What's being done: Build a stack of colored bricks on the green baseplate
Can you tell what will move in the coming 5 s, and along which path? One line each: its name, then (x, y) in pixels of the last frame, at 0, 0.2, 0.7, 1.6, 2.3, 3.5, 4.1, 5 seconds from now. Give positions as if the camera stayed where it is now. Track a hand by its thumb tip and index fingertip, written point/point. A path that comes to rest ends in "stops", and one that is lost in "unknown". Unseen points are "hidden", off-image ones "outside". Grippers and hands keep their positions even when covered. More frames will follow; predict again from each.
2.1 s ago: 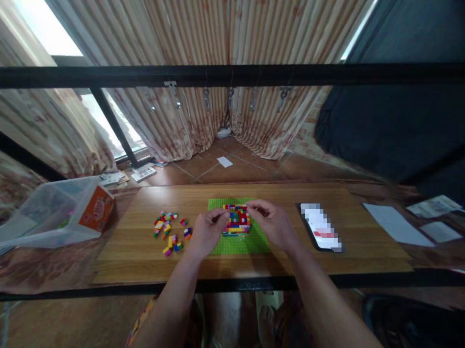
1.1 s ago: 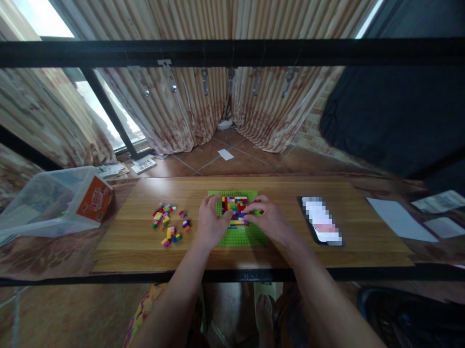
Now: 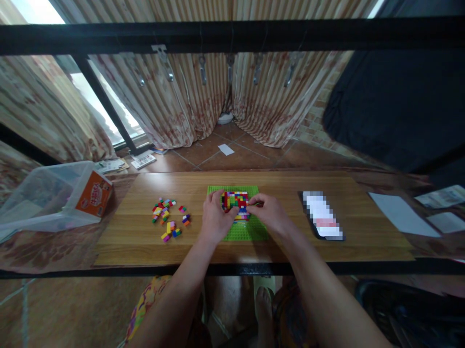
left hand: (234, 207)/(225, 191) (234, 207)/(224, 192) (236, 208)/(225, 191) (226, 212)/(217, 195) (175, 204)/(164, 195) (179, 224)/(182, 216) (188, 216)/(192, 214) (179, 214)/(186, 211)
right hand: (248, 208)/(247, 207) (248, 208)/(247, 206) (248, 209)/(247, 207) (243, 205)/(247, 204) (229, 207)/(234, 196) (225, 211)/(228, 196) (224, 211)/(227, 197) (229, 202)/(232, 194)

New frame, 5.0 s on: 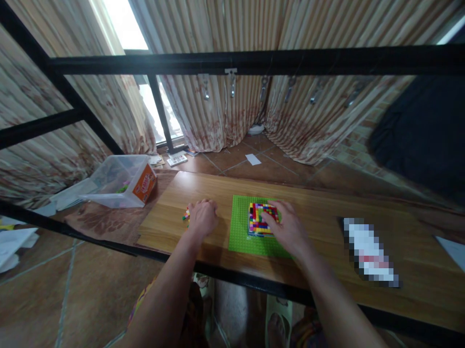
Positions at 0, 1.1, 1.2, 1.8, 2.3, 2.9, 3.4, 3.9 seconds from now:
left hand: (211, 213)/(216, 212) (268, 209)/(264, 205) (268, 211)/(265, 206) (268, 213)/(266, 212) (266, 213)/(263, 212) (250, 210)/(251, 211) (250, 212)/(251, 212) (251, 214)/(252, 215)
right hand: (263, 212)/(266, 204) (269, 209)/(263, 207) (268, 209)/(262, 208) (266, 210)/(264, 213) (268, 210)/(266, 210) (265, 222)/(264, 222) (266, 222)/(270, 219) (264, 222)/(271, 220)

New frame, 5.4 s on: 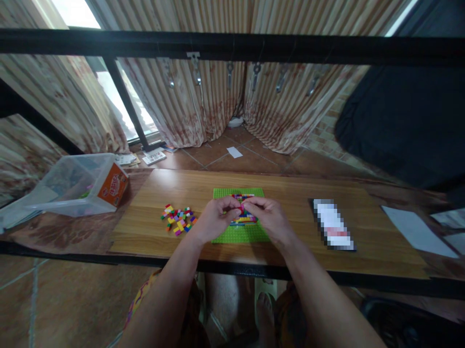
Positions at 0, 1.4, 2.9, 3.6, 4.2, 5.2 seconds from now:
left hand: (242, 212)/(242, 216) (228, 205)/(229, 204) (234, 215)/(235, 219) stops
right hand: (242, 204)/(240, 206) (243, 212)/(245, 213) (245, 206)/(248, 207) (243, 209)/(246, 209) (243, 209)/(245, 209) (242, 222)/(239, 199)

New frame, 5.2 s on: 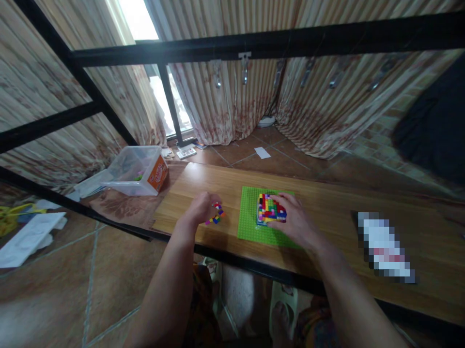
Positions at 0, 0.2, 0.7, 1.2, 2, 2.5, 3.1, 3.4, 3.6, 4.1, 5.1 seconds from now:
small purple brick: hidden hidden hidden hidden (262, 204) (264, 203) (267, 206) (267, 207) (268, 208) (273, 203) (269, 201)
right hand: (269, 222)/(269, 198) (274, 221)/(274, 198) (271, 214)/(273, 195) (268, 210)/(263, 204) (266, 209)/(263, 205) (268, 208)/(265, 213) (269, 207)/(267, 212) (269, 208)/(267, 212) (269, 208)/(267, 211) (275, 202)/(273, 202) (272, 199)/(271, 196)

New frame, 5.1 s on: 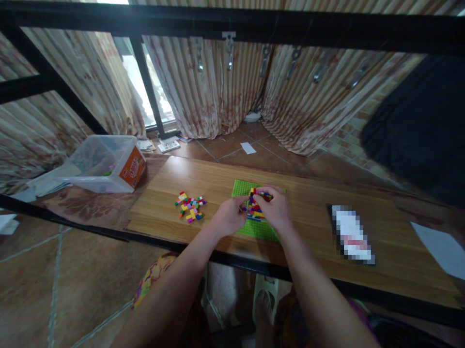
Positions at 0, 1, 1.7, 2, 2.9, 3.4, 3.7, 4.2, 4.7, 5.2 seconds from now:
left hand: (244, 213)/(255, 203) (244, 211)/(250, 199) (251, 205)/(251, 186) (253, 206)/(252, 189) (239, 210)/(246, 200) (243, 217)/(255, 206) (245, 219)/(254, 209) (244, 218)/(253, 204) stops
right hand: (256, 195)/(255, 192) (257, 194)/(256, 192) (251, 201)/(248, 202) (252, 200)/(250, 201) (252, 197)/(251, 197) (253, 199)/(251, 199) (259, 196)/(257, 194) (256, 197)/(258, 190) stops

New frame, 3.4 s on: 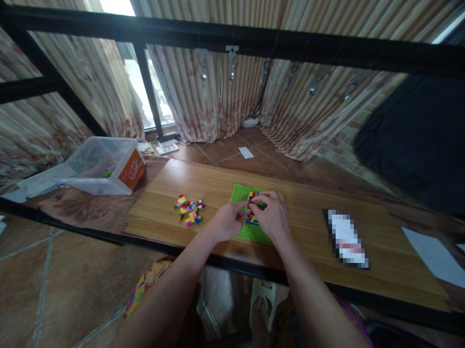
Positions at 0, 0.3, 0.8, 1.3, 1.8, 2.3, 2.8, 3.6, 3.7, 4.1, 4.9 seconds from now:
left hand: (243, 221)/(254, 210) (244, 223)/(253, 213) (243, 222)/(252, 208) (243, 222)/(249, 210) (241, 219)/(249, 207) (240, 217)/(246, 206) (241, 217)/(247, 205) (239, 212)/(245, 208) (240, 211)/(246, 209) (240, 210)/(246, 208) (245, 209)/(249, 205)
right hand: (252, 203)/(250, 203) (258, 200)/(256, 198) (255, 201)/(256, 194) (255, 202)/(256, 195) (255, 200)/(254, 193) (251, 199)/(253, 192) (250, 199)/(252, 192) (266, 195)/(264, 194) (266, 196)/(264, 194) (265, 197)/(264, 194) (256, 203)/(261, 193)

